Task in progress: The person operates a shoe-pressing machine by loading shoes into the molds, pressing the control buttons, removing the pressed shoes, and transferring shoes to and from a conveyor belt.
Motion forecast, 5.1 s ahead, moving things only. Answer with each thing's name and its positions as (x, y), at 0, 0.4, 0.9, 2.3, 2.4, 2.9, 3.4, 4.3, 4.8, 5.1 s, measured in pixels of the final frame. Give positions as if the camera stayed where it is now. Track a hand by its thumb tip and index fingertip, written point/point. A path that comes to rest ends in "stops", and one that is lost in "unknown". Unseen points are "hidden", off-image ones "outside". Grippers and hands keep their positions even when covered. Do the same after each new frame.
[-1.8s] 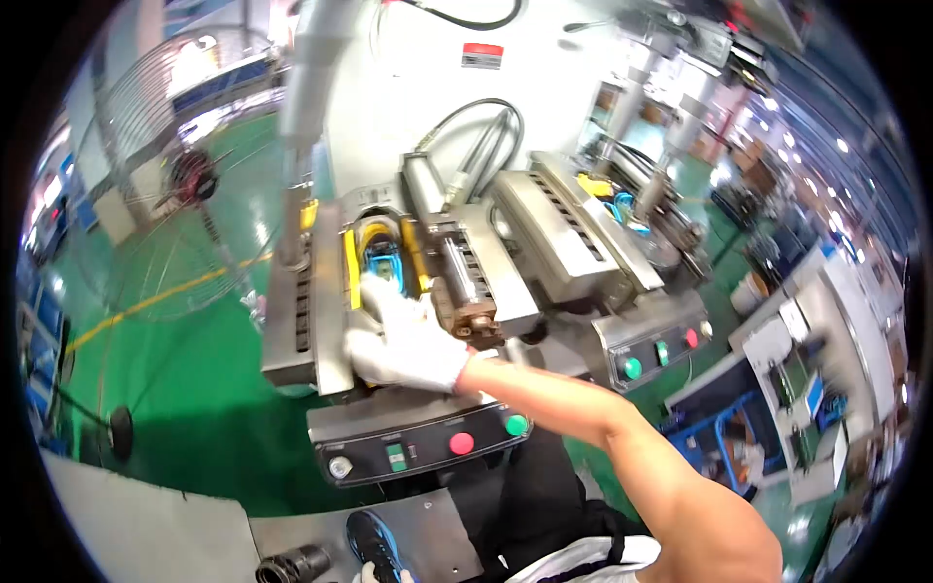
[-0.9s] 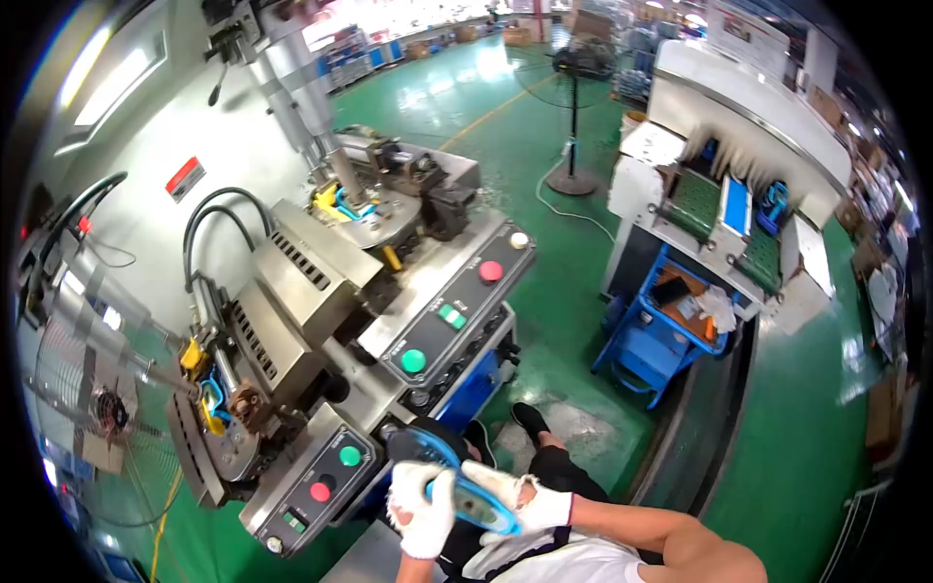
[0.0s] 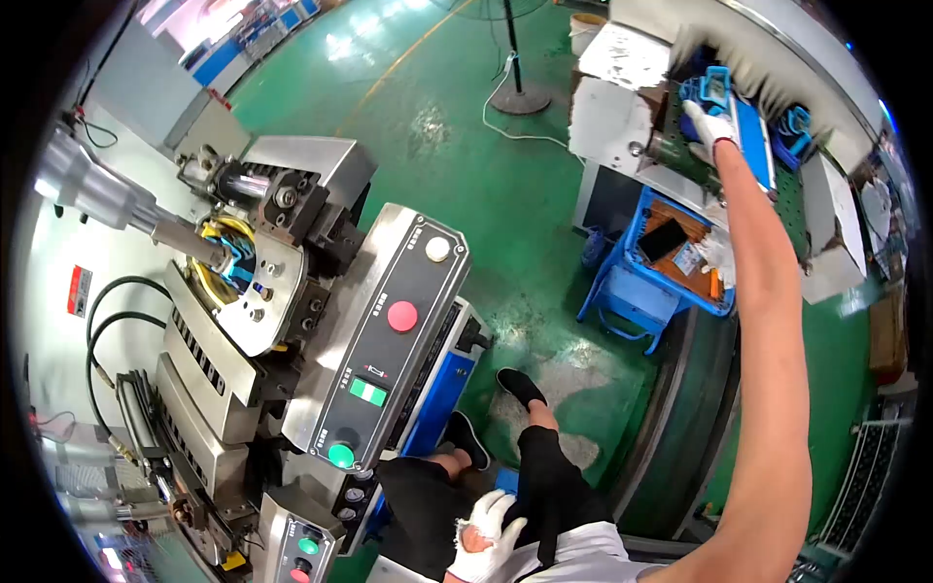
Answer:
black and blue sneaker: (707, 105) hidden hidden hidden hidden (706, 76) stops
black and blue sneaker: (233, 259) (233, 259) (233, 259) (233, 259) (233, 259) (233, 259) (269, 269) (383, 553) (359, 528) (370, 548)
black and blue sneaker: hidden hidden outside outside outside (477, 499) (525, 408) (225, 284) (271, 275) (232, 292)
left hand: (519, 519)/(511, 503) (434, 547)/(423, 538) outside outside outside (265, 440)/(230, 408) (247, 245)/(245, 241) (403, 566)/(402, 555) (390, 568)/(387, 548) (397, 570)/(392, 559)
right hand: (682, 100)/(709, 106) (634, 236)/(645, 217) (392, 541)/(376, 515) outside outside (503, 523)/(495, 474) (546, 429)/(556, 407) (205, 299)/(232, 262) (245, 294)/(262, 262) (261, 450)/(233, 398)

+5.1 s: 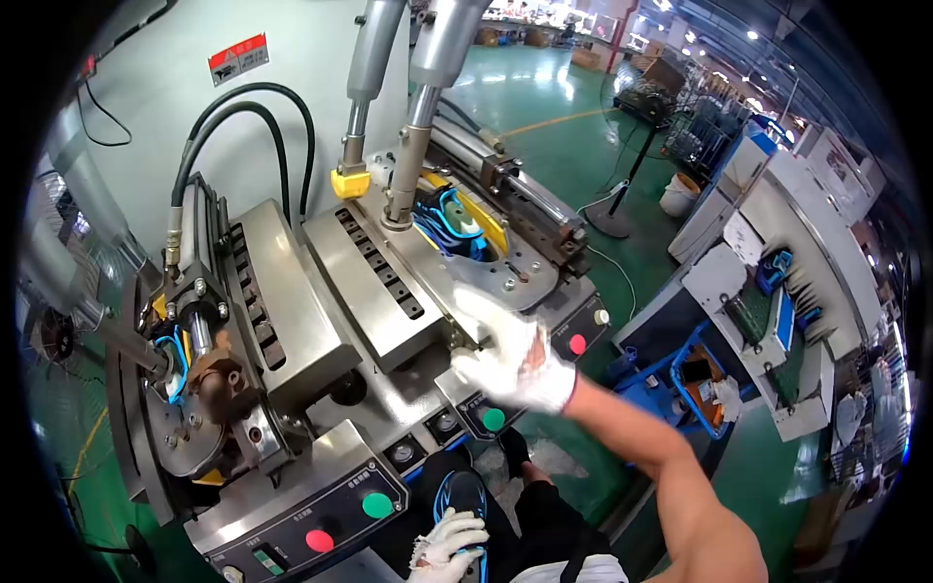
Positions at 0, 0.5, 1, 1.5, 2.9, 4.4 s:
black and blue sneaker: (175, 361) (175, 361) (175, 361) (175, 361) (175, 361) (159, 384)
black and blue sneaker: (461, 522) (507, 539) (751, 389) hidden hidden hidden
black and blue sneaker: hidden hidden hidden hidden outside (501, 487)
left hand: (477, 553)/(485, 537) (500, 535)/(509, 519) (762, 469)/(791, 438) (547, 549)/(540, 531) outside (152, 387)/(115, 363)
right hand: (459, 365)/(465, 297) (547, 512)/(565, 445) (730, 442)/(758, 416) (746, 299)/(747, 290) (447, 570)/(413, 544) (553, 502)/(540, 486)

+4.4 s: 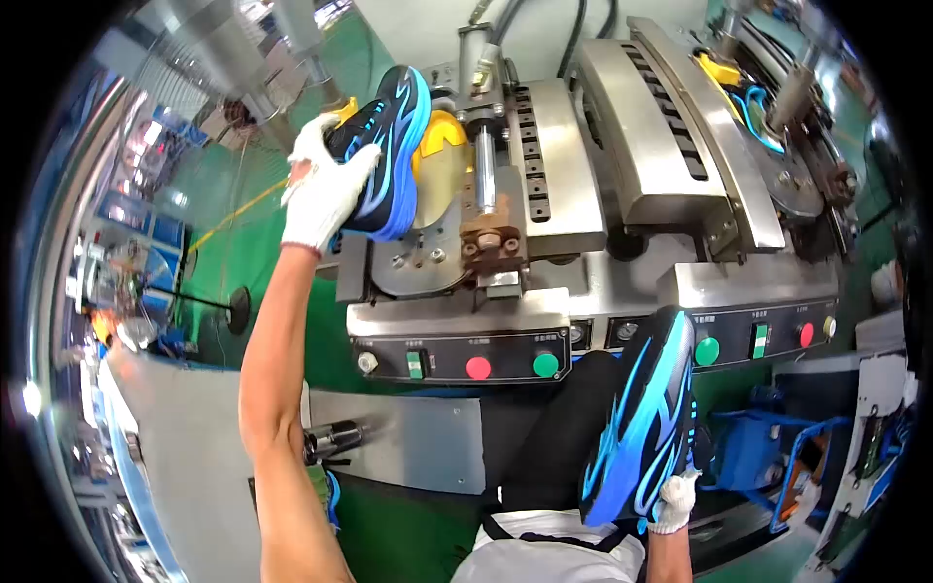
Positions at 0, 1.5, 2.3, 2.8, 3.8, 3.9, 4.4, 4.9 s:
black and blue sneaker: (379, 153) (380, 448) (635, 532) hidden hidden hidden hidden hidden
black and blue sneaker: (641, 423) (395, 169) stops
black and blue sneaker: hidden hidden hidden hidden outside outside outside (362, 580)
left hand: (371, 152)/(332, 121) (407, 470)/(377, 444) (643, 528)/(653, 522) (714, 539)/(753, 522) (419, 515)/(408, 508) (404, 535)/(391, 532) outside (356, 568)/(351, 579)
right hand: (671, 468)/(671, 445) (376, 369)/(367, 294) (585, 557)/(646, 515) unknown

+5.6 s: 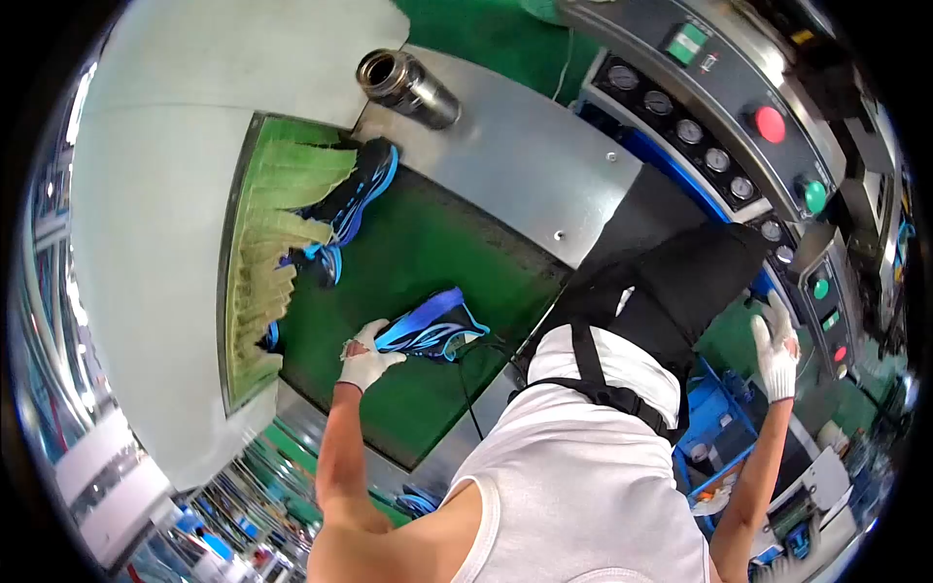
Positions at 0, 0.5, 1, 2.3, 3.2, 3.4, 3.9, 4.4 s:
black and blue sneaker: hidden hidden hidden (777, 311) (767, 294) (757, 301) (752, 307) (767, 335)
black and blue sneaker: (430, 329) (588, 316) (805, 411) hidden hidden hidden hidden hidden
left hand: (402, 359)/(381, 324) (509, 309)/(499, 270) unknown
right hand: (758, 322)/(774, 294) (611, 313)/(599, 279) (762, 431)/(764, 407) unknown

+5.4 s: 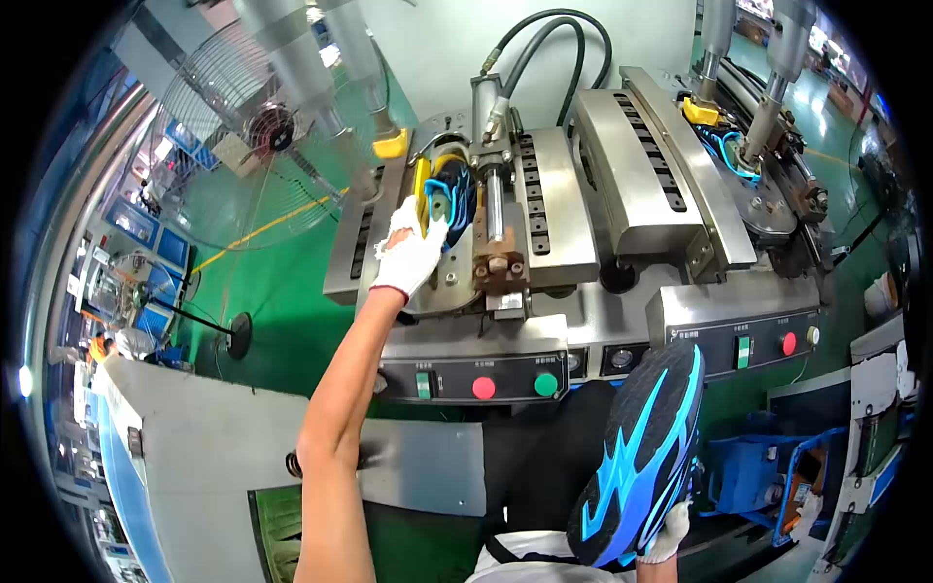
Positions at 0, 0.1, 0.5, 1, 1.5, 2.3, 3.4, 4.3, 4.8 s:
black and blue sneaker: (641, 455) (638, 454) (626, 456) (511, 282) (464, 195) (469, 178) stops
black and blue sneaker: (449, 201) (448, 199) (425, 186) (349, 457) (378, 462) (407, 473) hidden hidden hidden
left hand: (443, 228)/(410, 197) (460, 206)/(417, 173) (426, 165)/(394, 146) (362, 482)/(332, 463) (406, 499)/(378, 478) (419, 472)/(414, 466) (696, 524)/(713, 507) (639, 494)/(644, 472) (367, 540)/(358, 536)
right hand: (677, 496)/(665, 499) (669, 494)/(658, 500) (658, 491)/(654, 505) (499, 319)/(511, 293) (441, 190)/(454, 180) (511, 418)/(515, 363) unknown

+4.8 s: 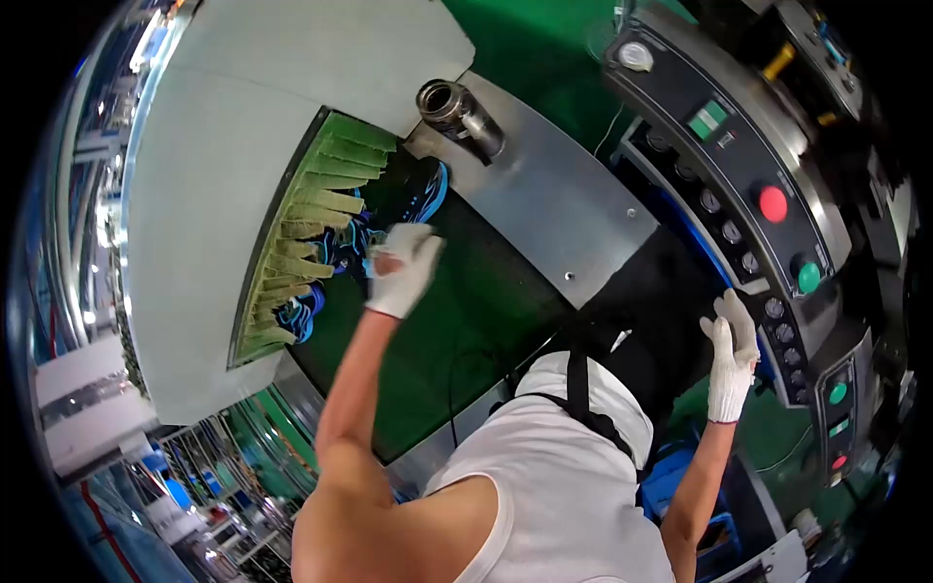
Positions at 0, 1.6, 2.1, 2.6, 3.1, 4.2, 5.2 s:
black and blue sneaker: hidden hidden hidden hidden hidden (778, 399) (762, 358)
black and blue sneaker: (411, 194) hidden (709, 421) (719, 397) (705, 418) hidden (898, 309)

